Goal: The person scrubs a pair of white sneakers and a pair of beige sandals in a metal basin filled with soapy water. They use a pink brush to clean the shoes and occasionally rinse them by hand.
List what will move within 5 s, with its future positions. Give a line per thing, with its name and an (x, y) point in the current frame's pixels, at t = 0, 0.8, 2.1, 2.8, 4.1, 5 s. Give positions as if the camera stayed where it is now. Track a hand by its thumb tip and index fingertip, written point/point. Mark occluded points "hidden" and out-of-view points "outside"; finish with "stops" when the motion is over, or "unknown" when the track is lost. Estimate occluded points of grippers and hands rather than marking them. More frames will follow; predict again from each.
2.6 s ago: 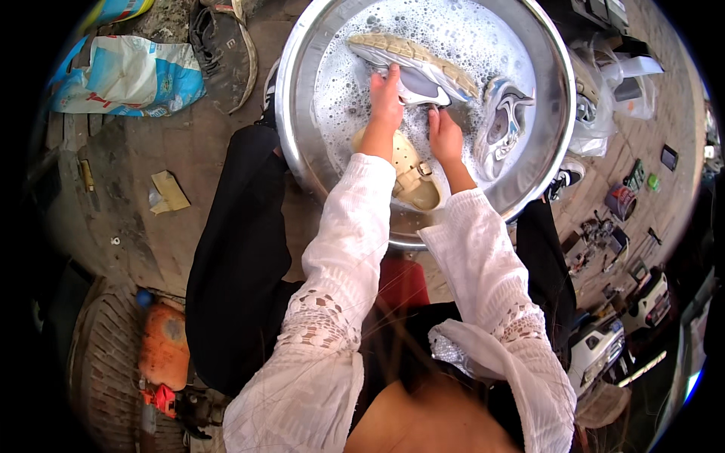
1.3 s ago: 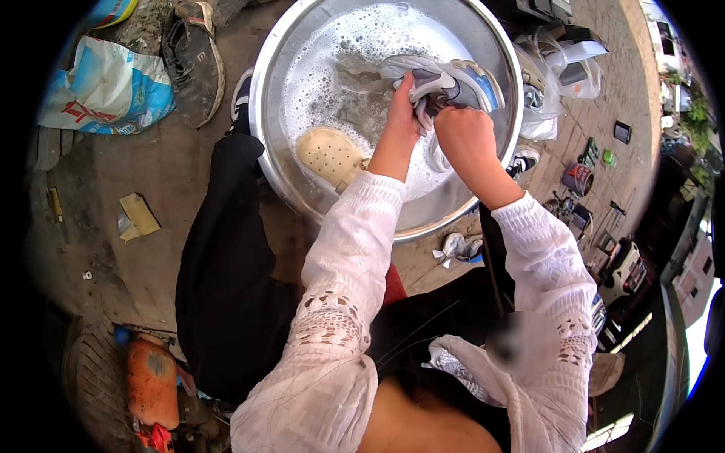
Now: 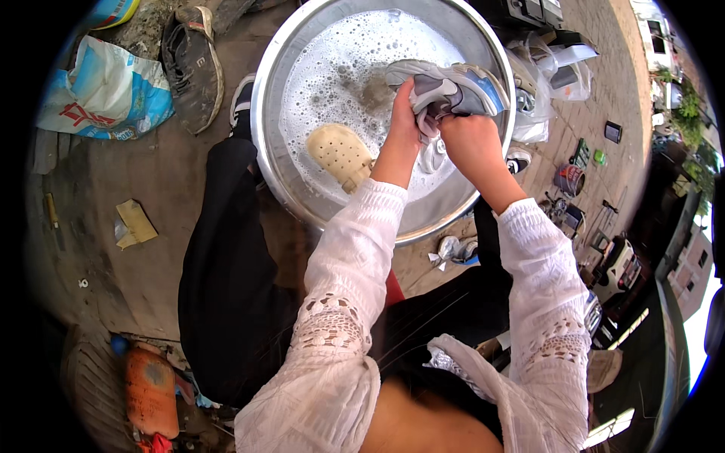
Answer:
white and grey sneaker: (447, 91) (410, 63) (410, 80) (439, 94) (433, 82) (398, 79)
pink scrubbing brush: hidden hidden (388, 120) (394, 150) (392, 137) hidden
left hand: (404, 74)/(431, 75) (390, 71)/(391, 67) (374, 73)/(366, 78) (387, 96)/(407, 104) (377, 89)/(402, 96) (350, 139)/(351, 124)
right hand: (457, 137)/(460, 137) (423, 107)/(413, 117) (396, 150)/(401, 130) (406, 195)/(407, 173) (398, 185)/(403, 162) (381, 96)/(423, 85)

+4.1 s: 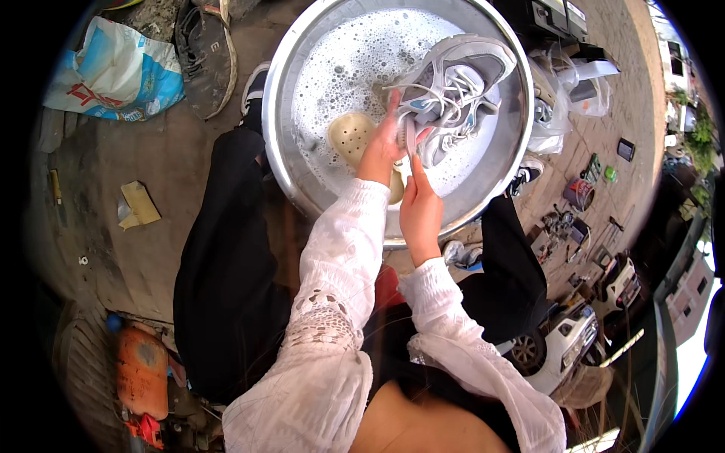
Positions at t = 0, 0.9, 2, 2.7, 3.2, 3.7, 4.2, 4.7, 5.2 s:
white and grey sneaker: (453, 85) (418, 79) (503, 90) (496, 133) (467, 131) (515, 118) (565, 141) (533, 157) (511, 166)
left hand: (396, 87)/(420, 96) (364, 135)/(366, 119) (498, 99)/(482, 62) (549, 110)/(490, 73) (509, 79)/(442, 60) (566, 75)/(532, 71) (525, 107)/(522, 123) (535, 134)/(528, 140) (523, 158)/(520, 166)
right hand: (409, 186)/(416, 163) (399, 94)/(443, 87) (468, 134)/(554, 129) (557, 149)/(511, 135) (543, 139)/(502, 135) (553, 137)/(503, 120) (610, 171)/(569, 132) (559, 167)/(525, 132) (528, 159)/(500, 129)

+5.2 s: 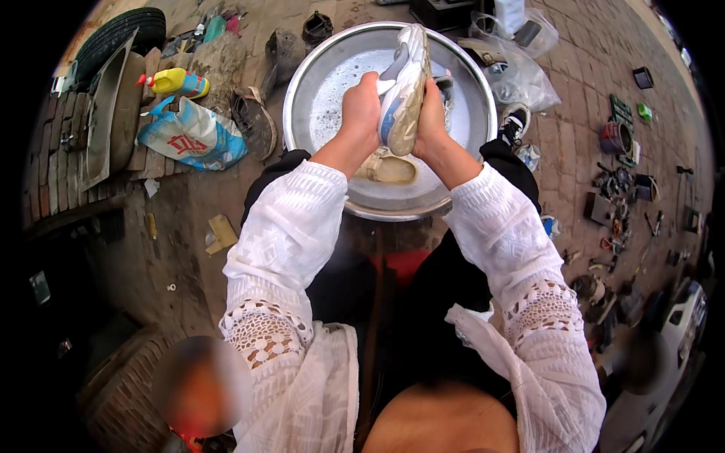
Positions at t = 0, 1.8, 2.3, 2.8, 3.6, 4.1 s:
white and grey sneaker: (404, 88) (397, 118) (406, 119) (375, 106) (571, 188) (538, 193)
left hand: (373, 71)/(394, 80) (406, 171)/(397, 171) (406, 145)/(399, 116) (360, 90)/(367, 100) (341, 90)/(344, 94) (340, 97)/(342, 101)
right hand: (428, 81)/(393, 78) (418, 103)/(399, 108) (399, 119)/(403, 117) (374, 121)/(385, 115) (574, 191)/(567, 191) (530, 194)/(530, 203)

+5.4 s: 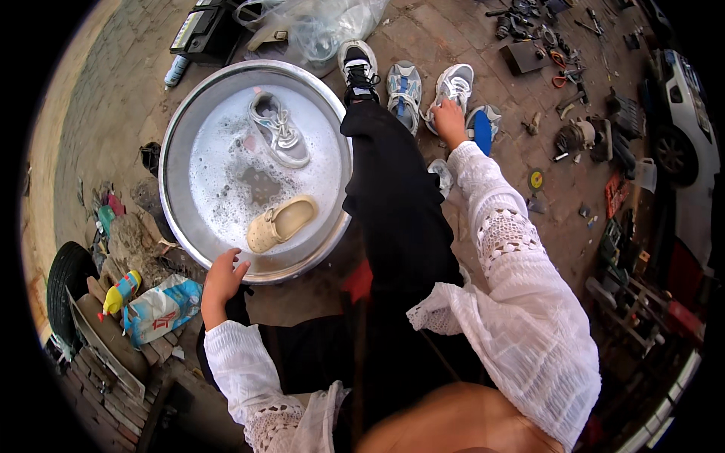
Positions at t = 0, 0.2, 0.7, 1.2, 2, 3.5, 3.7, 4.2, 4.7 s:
left hand: (245, 264)/(236, 250) (240, 259)/(232, 247) (240, 252)/(233, 239) (245, 252)/(236, 236) (246, 260)/(239, 244) (249, 257)/(242, 242) (254, 251)/(247, 236) (282, 234)/(274, 221) (283, 234)/(274, 228)
right hand: (435, 113)/(435, 111) (436, 108)/(438, 108) (456, 110)/(465, 113) (454, 101)/(453, 104) (455, 69)/(453, 70) (460, 111)/(471, 116) (439, 91)/(448, 85) (305, 359)/(285, 343) (328, 345)/(310, 329)

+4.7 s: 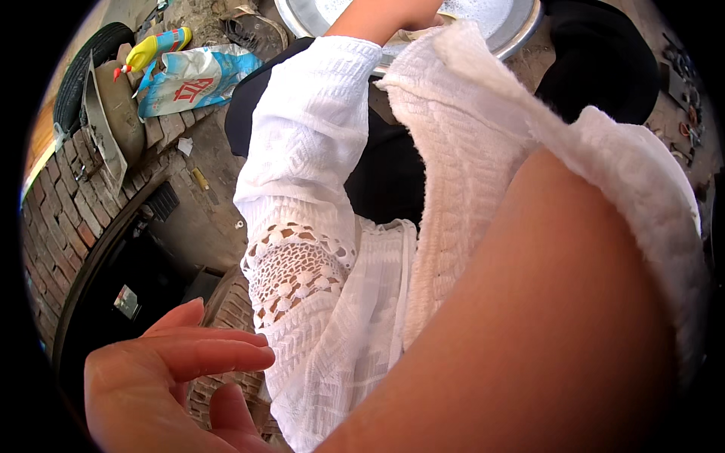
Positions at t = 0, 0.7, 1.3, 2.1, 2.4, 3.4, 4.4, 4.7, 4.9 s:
left hand: (434, 19)/(421, 12) (418, 35)/(417, 18) (417, 38)/(409, 31) outside outside outside outside outside outside
right hand: (539, 113)/(533, 74) (533, 87)/(526, 56) (588, 70)/(579, 42) outside outside outside outside (423, 8)/(434, 6) (417, 10)/(427, 7)

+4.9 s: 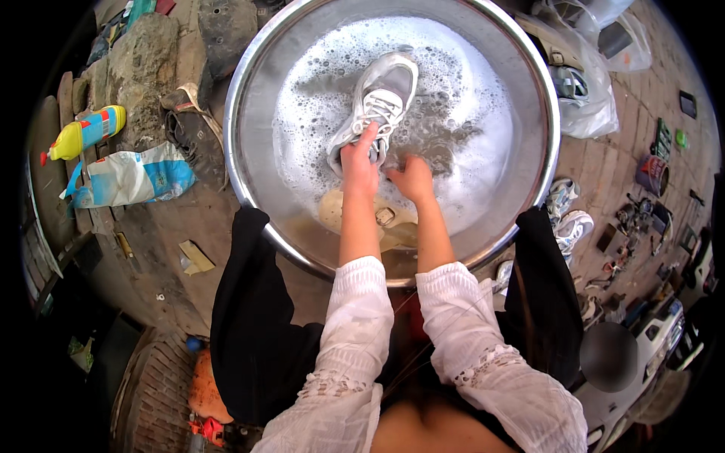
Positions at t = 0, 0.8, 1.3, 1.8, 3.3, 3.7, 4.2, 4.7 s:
white and grey sneaker: (377, 108) (393, 146) (379, 130) (324, 140) (328, 135) (336, 136) (343, 132) hidden
pink scrubbing brush: hidden (444, 97) (463, 99) (371, 116) (362, 101) (369, 98) (435, 75) (375, 118)
left hand: (373, 126)/(372, 116) (354, 160)/(365, 148) (355, 139)/(367, 131) (353, 125)/(366, 113) (367, 118)/(384, 112) (375, 120)/(390, 115) (375, 125)/(387, 122) unknown
right hand: (390, 169)/(402, 163) (418, 113)/(422, 118) (452, 120)/(451, 115) (382, 150)/(377, 127) (383, 126)/(372, 106) (386, 124)/(378, 101) (436, 95)/(439, 82) (398, 138)/(385, 120)

